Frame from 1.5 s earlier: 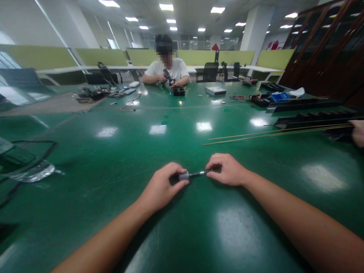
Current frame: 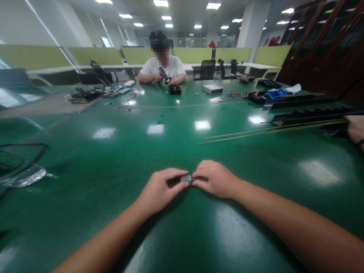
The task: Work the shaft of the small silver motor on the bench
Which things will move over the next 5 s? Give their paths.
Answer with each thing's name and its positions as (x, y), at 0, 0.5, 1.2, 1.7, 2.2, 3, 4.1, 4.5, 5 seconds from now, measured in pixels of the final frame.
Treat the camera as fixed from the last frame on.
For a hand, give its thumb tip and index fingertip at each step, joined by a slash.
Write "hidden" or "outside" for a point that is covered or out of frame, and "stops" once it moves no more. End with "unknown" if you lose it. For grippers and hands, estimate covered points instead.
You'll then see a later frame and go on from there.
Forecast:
small dark metal ring: (192, 179) (192, 181) (192, 179) (194, 177) (200, 174) (202, 172) (193, 179) (194, 179) (196, 176)
right hand: (192, 184)/(192, 182) (192, 185)/(192, 183) (195, 183)/(193, 180) (197, 181)/(194, 178) (202, 176)/(200, 175) (203, 176)/(201, 174) (194, 182)/(193, 181) (196, 182)/(195, 180) (198, 179)/(197, 178)

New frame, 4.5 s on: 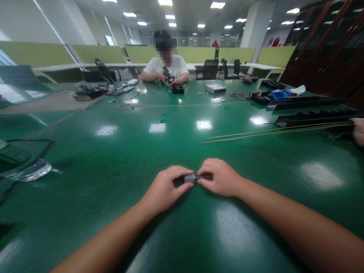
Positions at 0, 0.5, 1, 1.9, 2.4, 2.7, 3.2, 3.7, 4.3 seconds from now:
small dark metal ring: (197, 177) (199, 175) (202, 174) (205, 174) (195, 177) (196, 177) (196, 177) (198, 175) (208, 169)
right hand: (199, 181)/(198, 179) (201, 178)/(200, 177) (205, 176)/(202, 175) (205, 177)/(203, 176) (197, 181)/(196, 179) (197, 182)/(196, 180) (198, 180)/(197, 180) (200, 178)/(199, 177) (210, 171)/(207, 170)

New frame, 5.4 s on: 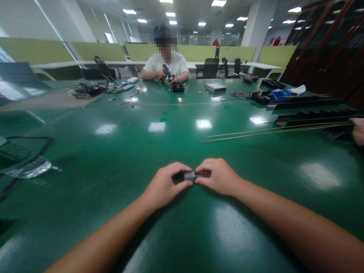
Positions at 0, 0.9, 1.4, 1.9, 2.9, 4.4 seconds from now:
small dark metal ring: (196, 175) (196, 176) (198, 174) (210, 168) (195, 177) (194, 176)
right hand: (197, 180)/(195, 176) (198, 179)/(196, 177) (200, 178)/(197, 176) (211, 170)/(209, 169) (196, 181)/(195, 179) (197, 180)/(194, 177)

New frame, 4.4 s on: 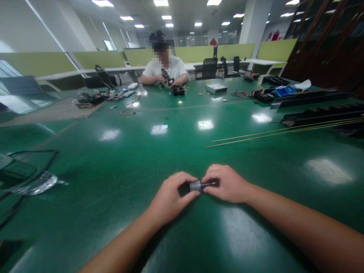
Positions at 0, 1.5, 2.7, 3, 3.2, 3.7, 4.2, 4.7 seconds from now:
small dark metal ring: (202, 186) (211, 185) (202, 188) stops
right hand: (205, 190)/(202, 187) (214, 189)/(211, 187) (204, 192)/(203, 190) stops

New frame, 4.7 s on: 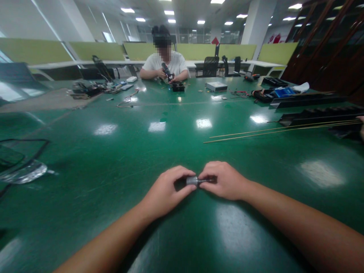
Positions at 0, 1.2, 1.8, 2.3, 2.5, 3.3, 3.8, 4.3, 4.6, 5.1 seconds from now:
small dark metal ring: (199, 181) (199, 182) (209, 181) (220, 175) (216, 178) (198, 181) (198, 182) (198, 183) (198, 182) (202, 182)
right hand: (201, 186)/(199, 184) (201, 186)/(199, 184) (212, 184)/(210, 183) (221, 180)/(220, 176) (218, 184)/(217, 180) (202, 185)/(199, 184) (200, 187)/(199, 185) (201, 187)/(199, 185) (201, 188)/(199, 185) (205, 186)/(203, 184)

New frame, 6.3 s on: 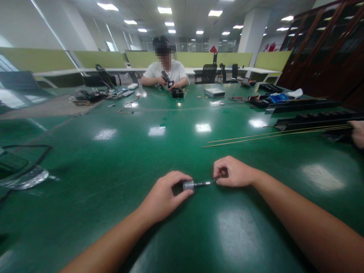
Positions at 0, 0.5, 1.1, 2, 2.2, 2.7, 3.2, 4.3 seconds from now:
small dark metal ring: (215, 180) (216, 180) (196, 187) (196, 186) (196, 186) (199, 185) (201, 181) (201, 181)
right hand: (219, 183)/(218, 182) (219, 183)/(218, 182) (199, 191)/(198, 189) (198, 191)/(197, 188) (199, 191)/(197, 188) (201, 190)/(200, 188) (204, 183)/(202, 182) (204, 186)/(203, 184)

